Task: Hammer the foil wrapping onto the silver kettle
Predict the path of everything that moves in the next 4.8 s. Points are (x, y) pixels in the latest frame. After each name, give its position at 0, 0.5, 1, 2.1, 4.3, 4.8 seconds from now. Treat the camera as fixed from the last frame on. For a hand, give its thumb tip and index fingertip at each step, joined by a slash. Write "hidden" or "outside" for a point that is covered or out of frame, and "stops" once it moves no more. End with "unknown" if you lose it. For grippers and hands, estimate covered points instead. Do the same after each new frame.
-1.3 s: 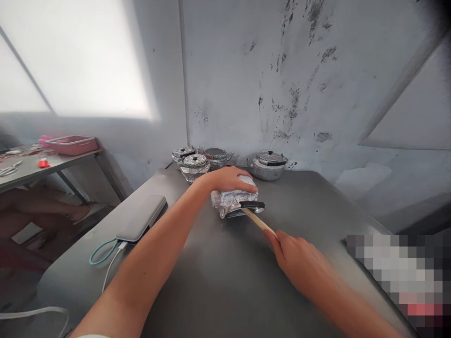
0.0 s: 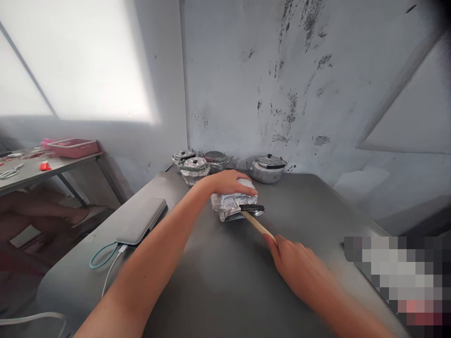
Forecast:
silver kettle with black handle: (235, 202) (235, 202) (235, 202) (233, 198) (232, 216) (229, 203)
wooden-handled hammer: (265, 233) (266, 232) (266, 231) (268, 227) (291, 205) (283, 212)
left hand: (257, 195)/(253, 185) (258, 194)/(254, 185) (257, 194)/(253, 185) (248, 182)/(245, 177) (233, 193)/(236, 194) (231, 184)/(235, 183)
right hand: (270, 238)/(277, 258) (272, 238)/(279, 259) (269, 236)/(277, 256) (274, 236)/(287, 253) (289, 223)/(313, 244) (295, 228)/(320, 246)

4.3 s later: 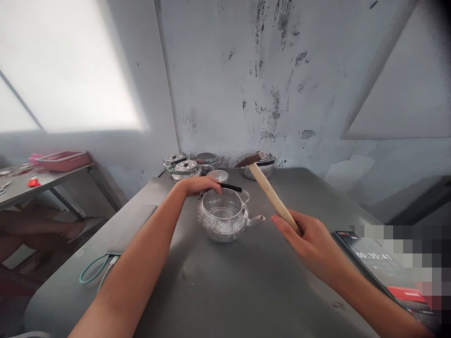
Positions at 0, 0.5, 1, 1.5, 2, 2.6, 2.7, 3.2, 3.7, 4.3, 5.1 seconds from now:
silver kettle with black handle: (223, 216) (219, 203) (217, 198) (214, 202) (214, 205) (214, 207) (214, 207) (214, 205) (212, 201) (214, 203) (216, 203)
wooden-handled hammer: (275, 200) (269, 207) (262, 223) (253, 234) (253, 234) (251, 242) (250, 241) (249, 241) (246, 236) stops
left hand: (222, 193)/(226, 194) (219, 184)/(224, 183) (226, 195)/(231, 178) (233, 195)/(232, 181) (233, 200)/(234, 188) (229, 196)/(237, 194) (229, 197)/(237, 193) (228, 191)/(236, 190) (223, 181)/(223, 188) (238, 191)/(235, 187) (236, 204)/(237, 188)
right hand: (274, 218)/(297, 236) (281, 222)/(306, 238) (270, 229)/(292, 251) (257, 242)/(269, 257) (258, 242)/(267, 258) (252, 245)/(257, 257) (252, 245)/(256, 258) (252, 247)/(257, 261) (252, 244)/(255, 256) (255, 244)/(258, 255) (254, 243)/(259, 257)

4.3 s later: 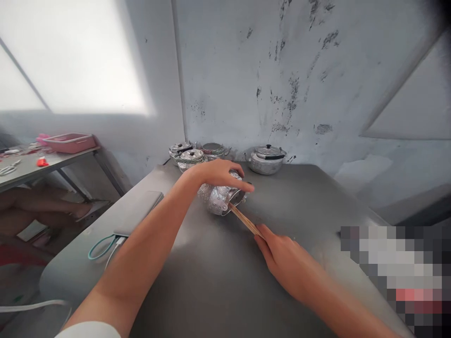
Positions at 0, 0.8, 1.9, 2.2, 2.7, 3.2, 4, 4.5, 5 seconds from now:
left hand: (248, 184)/(244, 180) (245, 196)/(246, 180) (243, 200)/(247, 182) (243, 201)/(247, 182) (241, 203)/(249, 184) stops

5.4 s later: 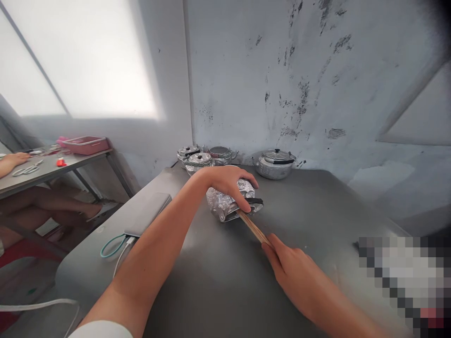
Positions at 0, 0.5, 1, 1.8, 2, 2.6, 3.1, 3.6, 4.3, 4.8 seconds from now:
left hand: (249, 211)/(258, 190) (249, 210)/(258, 188) (244, 209)/(253, 178) (252, 207)/(250, 179) (253, 205)/(249, 177) (249, 204)/(248, 178) stops
right hand: (266, 243)/(270, 259) (267, 237)/(272, 253) (270, 235)/(277, 257) (271, 243)/(270, 254) (274, 239)/(268, 234) (275, 244)/(264, 224) stops

